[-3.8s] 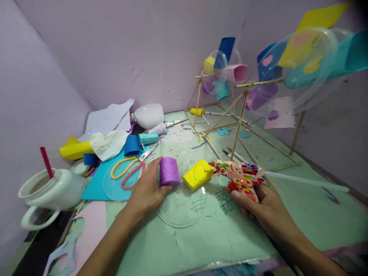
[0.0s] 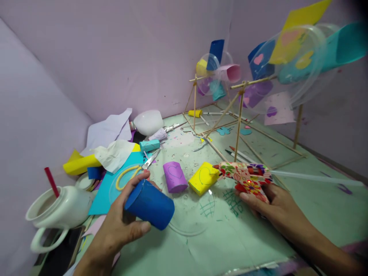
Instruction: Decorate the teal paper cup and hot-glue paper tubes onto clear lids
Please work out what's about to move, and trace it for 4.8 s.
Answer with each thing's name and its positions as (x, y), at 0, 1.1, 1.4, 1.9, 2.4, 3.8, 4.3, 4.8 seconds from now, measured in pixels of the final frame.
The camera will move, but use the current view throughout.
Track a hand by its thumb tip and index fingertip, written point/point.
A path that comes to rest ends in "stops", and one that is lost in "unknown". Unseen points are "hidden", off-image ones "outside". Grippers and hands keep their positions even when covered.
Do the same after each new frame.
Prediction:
dark blue paper tube: (150, 205) (162, 210) stops
teal paper tube with hearts: (149, 145) (149, 145) (149, 145) (149, 145) (148, 138) (189, 237) stops
left hand: (153, 220)/(146, 174) (161, 223)/(163, 198) (158, 221)/(156, 188) (143, 154)/(143, 149) (151, 144)/(148, 139) (146, 215)/(140, 214) (165, 141)/(159, 132) (163, 138)/(159, 137)

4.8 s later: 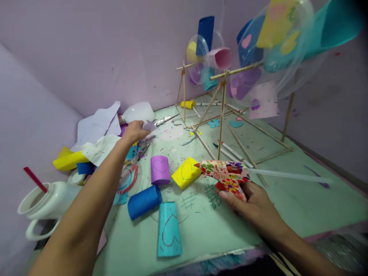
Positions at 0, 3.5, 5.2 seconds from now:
lavender paper tube with heart: (148, 127) (195, 218) (199, 217)
floral hot glue gun: (227, 175) (232, 145) (232, 145)
right hand: (220, 189)/(219, 185) (211, 216)/(185, 199) (230, 186)/(216, 170)

